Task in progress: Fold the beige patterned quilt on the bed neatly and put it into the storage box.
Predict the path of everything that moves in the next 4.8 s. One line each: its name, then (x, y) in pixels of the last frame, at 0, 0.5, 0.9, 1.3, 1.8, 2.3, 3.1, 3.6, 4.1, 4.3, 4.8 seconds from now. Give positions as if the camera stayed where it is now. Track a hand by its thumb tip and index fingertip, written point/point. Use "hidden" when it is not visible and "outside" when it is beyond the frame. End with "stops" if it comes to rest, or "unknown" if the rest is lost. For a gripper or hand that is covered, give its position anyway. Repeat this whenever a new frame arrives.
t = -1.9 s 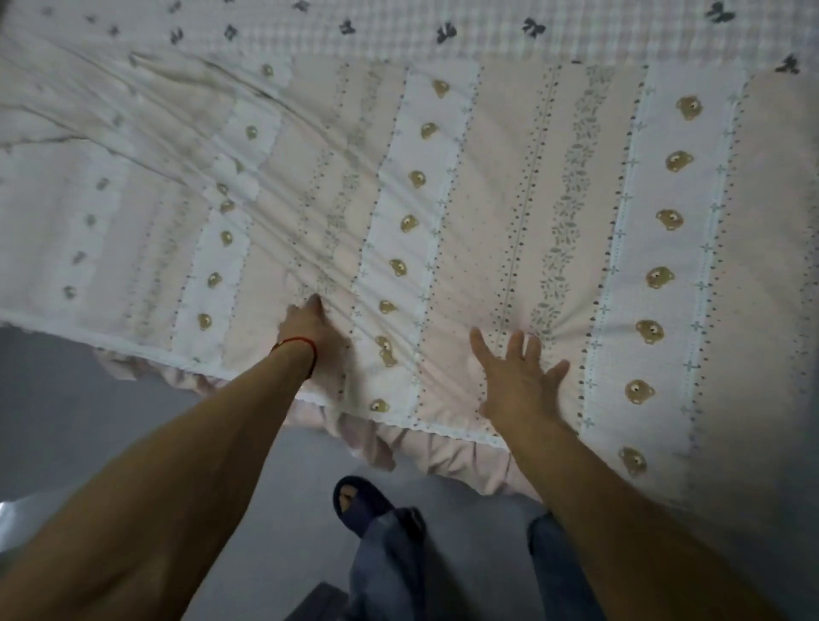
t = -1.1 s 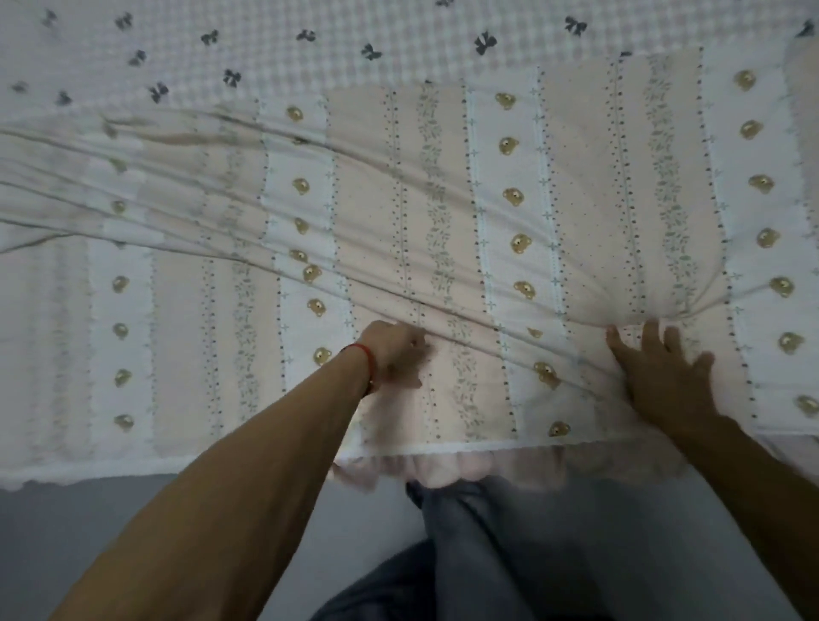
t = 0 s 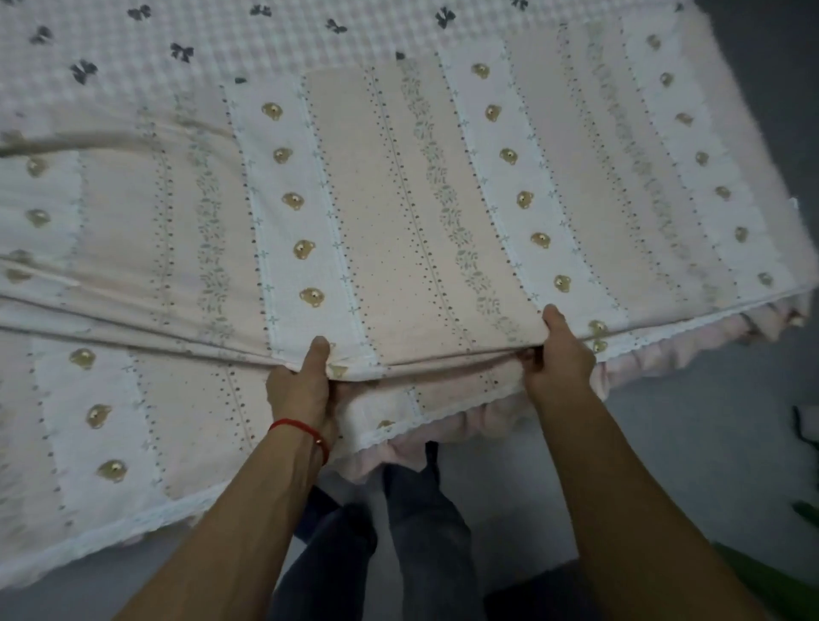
beige patterned quilt: (346, 250) (350, 257) (308, 268) (287, 276) (267, 282) (170, 311) (102, 322) (29, 350) outside outside outside
left hand: (327, 341)/(323, 342) (363, 395)/(356, 398) (309, 398)/(305, 391) (216, 448)/(207, 474) (250, 460)/(248, 491) (94, 463)/(30, 473) outside outside outside outside outside
right hand: (538, 306)/(543, 318) (573, 340)/(574, 348) (451, 378)/(461, 369) (455, 384)/(470, 371) (461, 392)/(491, 398) (172, 435)/(123, 352) (181, 397)/(155, 346) (119, 392)/(155, 359) outside outside/(6, 465) (25, 555)/(60, 540)

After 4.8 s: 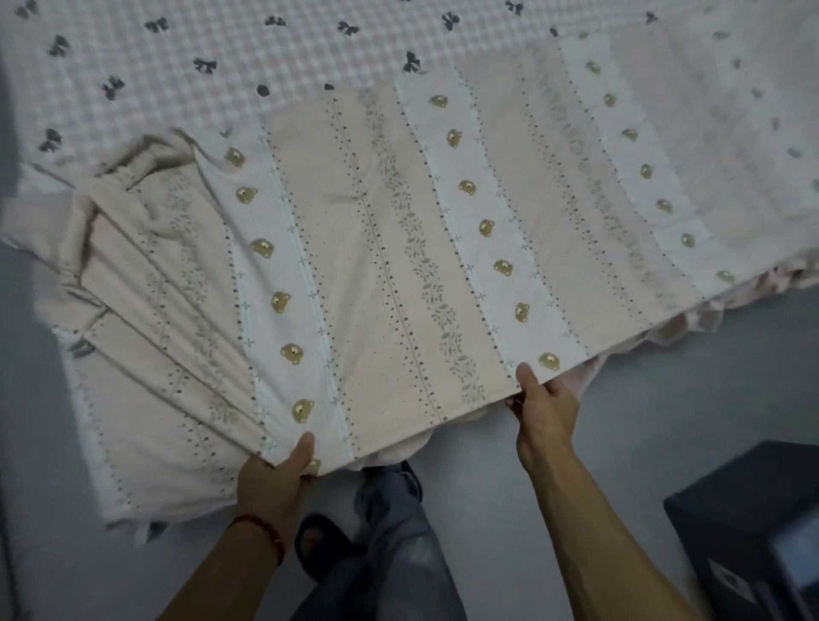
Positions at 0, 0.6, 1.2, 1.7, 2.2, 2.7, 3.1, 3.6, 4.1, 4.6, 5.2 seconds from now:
beige patterned quilt: (435, 250) (388, 262) (330, 283) (336, 282) (356, 263) (358, 253) (371, 235) (331, 273) (313, 243) (315, 259) (304, 250)
left hand: (312, 431)/(304, 423) (147, 355)/(169, 345) outside/(36, 502) (12, 610)/(35, 590) (184, 269)/(157, 212) (195, 266)/(138, 178) (199, 269)/(141, 190) (191, 268)/(170, 251) (134, 263)/(142, 190) (105, 186)/(96, 153) (66, 164)/(76, 173)
right hand: (520, 370)/(522, 367) (335, 369)/(339, 346) (303, 468)/(296, 380) (353, 467)/(318, 438) (248, 336)/(282, 258) (255, 352)/(298, 279) (268, 363)/(310, 284) (231, 407)/(285, 449) (178, 451)/(193, 454) (214, 483)/(223, 497) (180, 509)/(170, 527)

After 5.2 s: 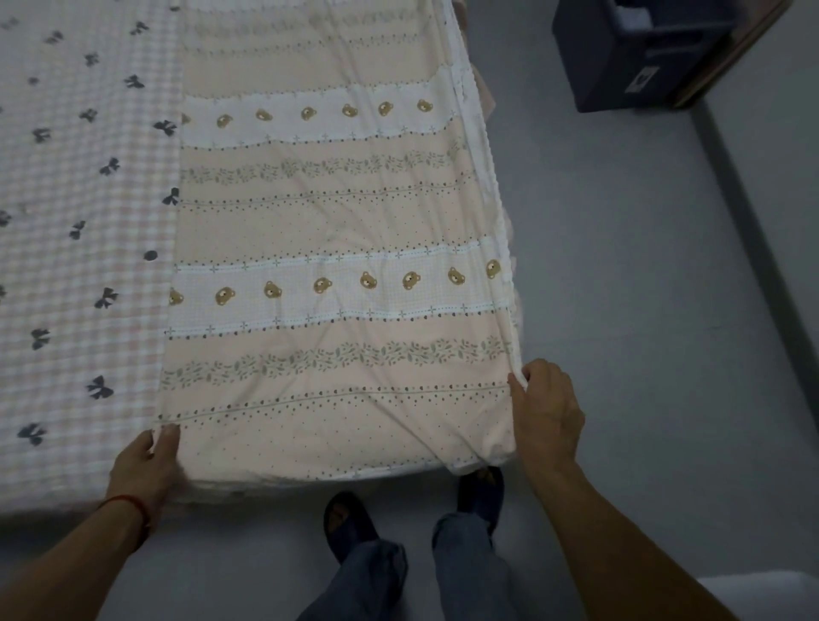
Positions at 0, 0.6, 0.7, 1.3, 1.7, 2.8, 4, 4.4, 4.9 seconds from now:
beige patterned quilt: (333, 224) (322, 187) (316, 177) (274, 92) (171, 32) (284, 185) (261, 38) (333, 139) (333, 171)
left hand: (177, 428)/(183, 435) (149, 428)/(165, 464) (140, 433)/(156, 467) (55, 490)/(58, 540) outside outside outside (176, 268)/(161, 278) (172, 275)/(179, 278)
right hand: (513, 383)/(526, 386) (537, 387)/(550, 395) (550, 383)/(564, 396) (618, 393)/(611, 415) (642, 532)/(632, 477) (687, 567)/(677, 566) (600, 282)/(602, 280) (483, 210)/(496, 209) (477, 218)/(487, 210)

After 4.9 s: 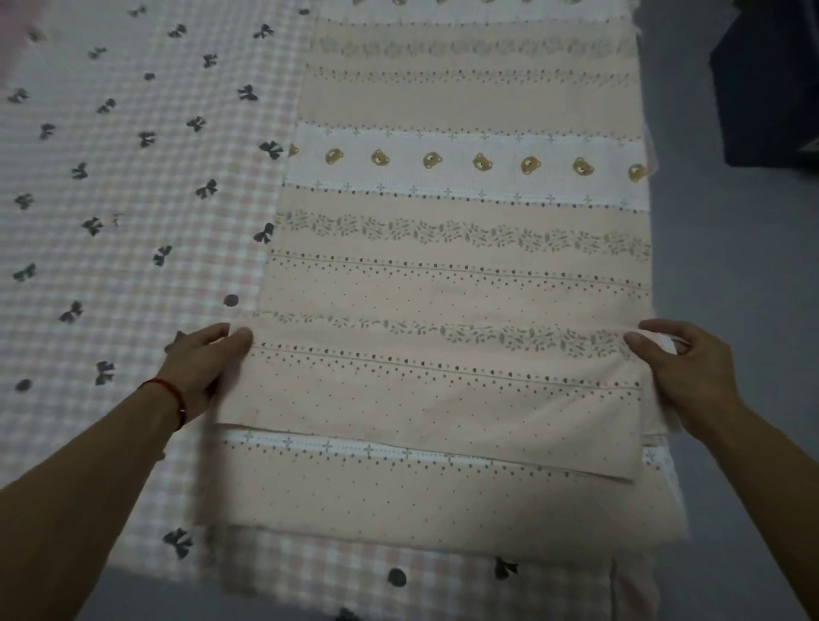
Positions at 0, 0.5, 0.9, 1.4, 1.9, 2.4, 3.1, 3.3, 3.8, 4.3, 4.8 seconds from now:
beige patterned quilt: (454, 243) (451, 260) (448, 277) (447, 290) (451, 283) (458, 213) (466, 69) (460, 110) (464, 116) (466, 119) (476, 105)
left hand: (249, 333)/(256, 331) (234, 317)/(221, 310) (320, 346)/(310, 305) (332, 444)/(329, 394) (326, 545)/(349, 455) (163, 494)/(211, 447) (261, 134)/(268, 131) (287, 152)/(283, 157) (296, 161)/(289, 166) (295, 157)/(289, 167) (311, 149)/(293, 163)
right hand: (626, 334)/(638, 323) (594, 351)/(623, 312) (565, 373)/(598, 330) (479, 496)/(481, 435) (534, 565)/(549, 459) (649, 506)/(634, 464) (626, 160)/(630, 165) (596, 156)/(606, 176) (634, 156)/(645, 168) (553, 147)/(572, 110) (551, 155)/(574, 116)

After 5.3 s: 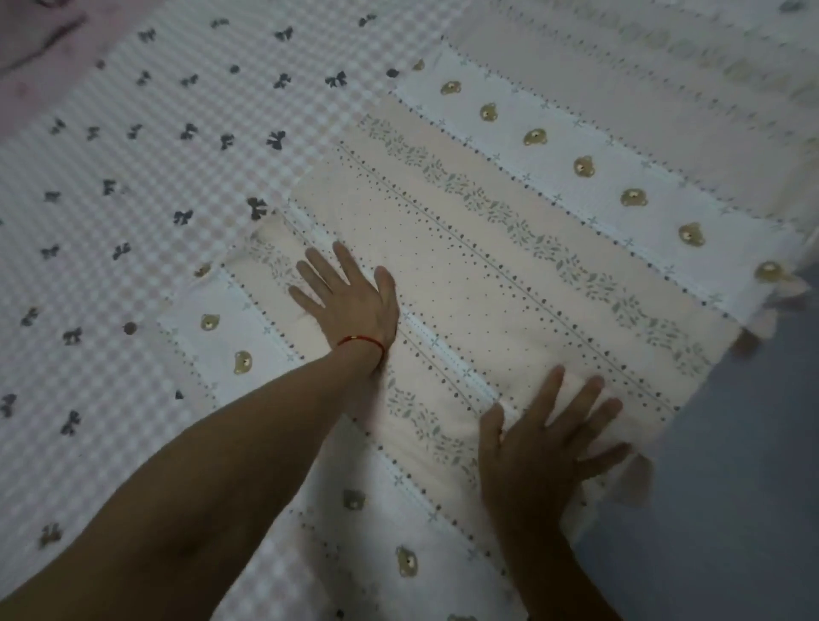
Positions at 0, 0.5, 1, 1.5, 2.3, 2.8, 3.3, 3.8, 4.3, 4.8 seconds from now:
beige patterned quilt: (512, 269) (477, 252) (464, 247) (472, 285) (522, 242) (664, 44) (646, 90) (572, 98) (662, 101) (670, 104)
left hand: (379, 273)/(336, 250) (383, 276)/(338, 248) (384, 277)/(338, 251) (306, 452)/(273, 454) (303, 410)/(272, 378) (641, 87)/(593, 113) (507, 251)/(461, 225) (452, 220)/(404, 214) (589, 360)/(537, 371) (595, 358)/(536, 383)
right hand: (503, 407)/(565, 373) (443, 377)/(433, 321) (450, 386)/(434, 328) (450, 376)/(431, 322) (427, 346)/(409, 336) (577, 87)/(555, 145) (559, 145)/(565, 118) (473, 66)/(475, 84) (683, 221)/(673, 234) (641, 229)/(625, 175)

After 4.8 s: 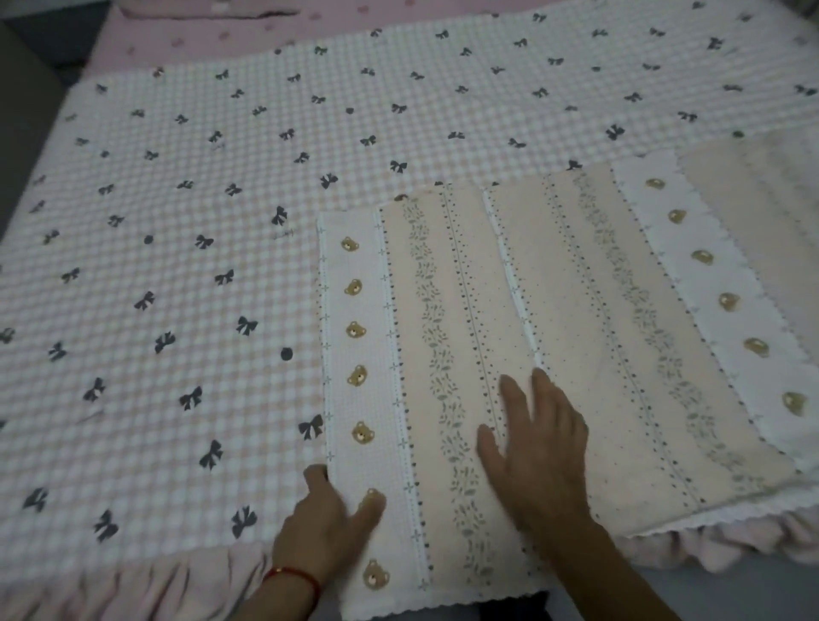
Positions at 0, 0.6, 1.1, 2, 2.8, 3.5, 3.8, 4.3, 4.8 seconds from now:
beige patterned quilt: (569, 352) (563, 339) (597, 333) outside (787, 286) (781, 293) (783, 303) (801, 298) outside
left hand: (381, 492)/(334, 478) (360, 376)/(360, 382) (403, 342)/(408, 333) (721, 465)/(636, 419) (633, 341)/(587, 305) (573, 311)/(533, 318) (571, 311)/(544, 329) (600, 314)/(573, 297) (782, 242)/(778, 233)
right hand: (488, 426)/(511, 379) (486, 393)/(490, 343) (488, 395)/(490, 341) (798, 392)/(771, 387) (689, 204)/(686, 221) (731, 364)/(720, 317) (724, 361)/(721, 314) (725, 358)/(718, 311) (804, 339)/(751, 313)

